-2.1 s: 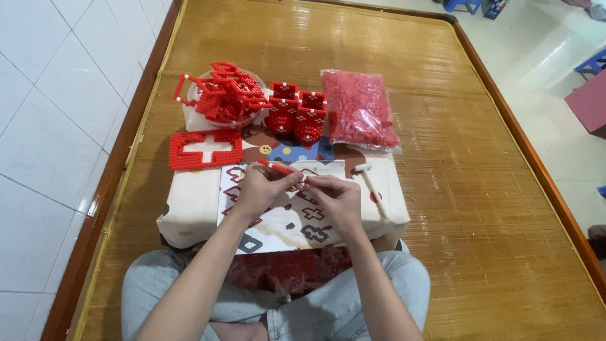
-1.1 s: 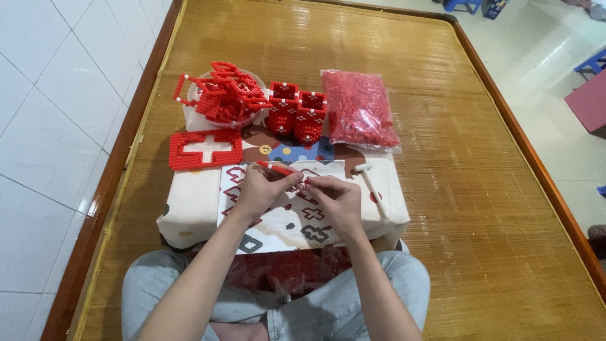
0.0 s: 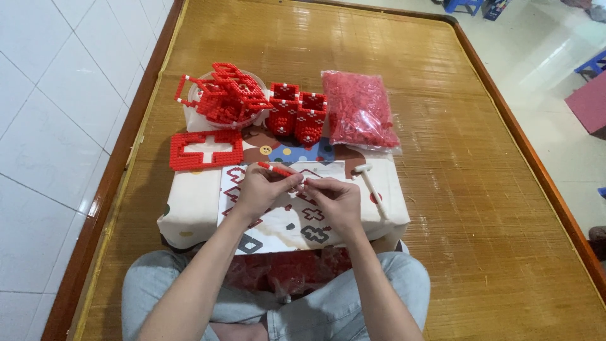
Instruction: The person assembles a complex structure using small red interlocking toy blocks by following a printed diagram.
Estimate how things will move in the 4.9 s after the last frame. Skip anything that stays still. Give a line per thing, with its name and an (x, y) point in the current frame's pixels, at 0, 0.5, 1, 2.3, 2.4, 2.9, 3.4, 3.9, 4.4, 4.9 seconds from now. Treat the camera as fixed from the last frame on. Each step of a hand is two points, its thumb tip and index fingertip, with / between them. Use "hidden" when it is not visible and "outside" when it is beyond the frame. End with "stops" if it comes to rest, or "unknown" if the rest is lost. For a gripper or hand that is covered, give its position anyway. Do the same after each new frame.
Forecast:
red and white block strip: (285, 172) (285, 173) (289, 171) (289, 174) (289, 174) (290, 176) (292, 178) (295, 182) (296, 182) (299, 174)
left hand: (301, 180)/(301, 173) (301, 180)/(301, 173) (305, 180)/(303, 173) (305, 184)/(303, 174) (305, 185)/(302, 175) (306, 186)/(303, 175) (310, 190)/(306, 179) (308, 190)/(307, 178) (309, 192)/(308, 180) (297, 167)/(290, 151)
right hand: (302, 190)/(304, 179) (304, 190)/(305, 178) (306, 185)/(307, 173) (303, 186)/(306, 177) (302, 186)/(307, 177) (304, 187)/(307, 177) (307, 187)/(305, 182) (308, 187)/(311, 180) (310, 186)/(311, 181) (311, 181)/(313, 176)

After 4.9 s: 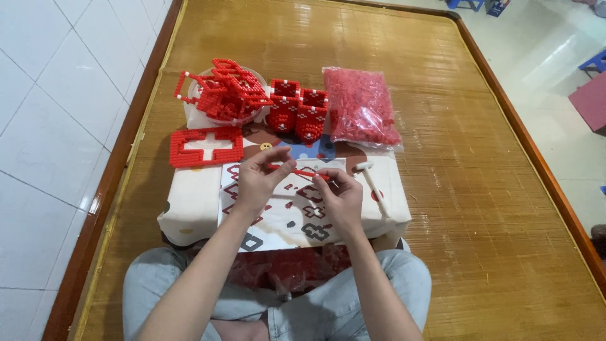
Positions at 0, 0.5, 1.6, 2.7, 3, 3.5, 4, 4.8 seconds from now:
red and white block strip: (299, 172) (301, 176) (297, 183) stops
small white mallet: (374, 188) (374, 188) (357, 190) (331, 192) stops
left hand: (297, 165)/(290, 149) (306, 184)/(312, 175) (309, 185)/(311, 182) stops
right hand: (311, 179)/(313, 174) (309, 180)/(310, 173) (356, 187)/(357, 182) (335, 195)/(332, 187) stops

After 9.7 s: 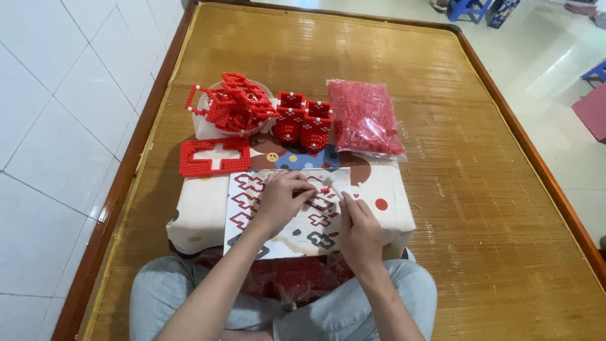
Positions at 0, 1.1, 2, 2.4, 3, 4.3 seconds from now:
small white mallet: (339, 197) (341, 196) (340, 199) (339, 201) (340, 198) (358, 195)
right hand: (341, 201)/(341, 194) (342, 200)/(342, 193) (341, 204)/(340, 194) (339, 206)/(339, 198) (341, 204)/(339, 195) (354, 199)/(353, 188)

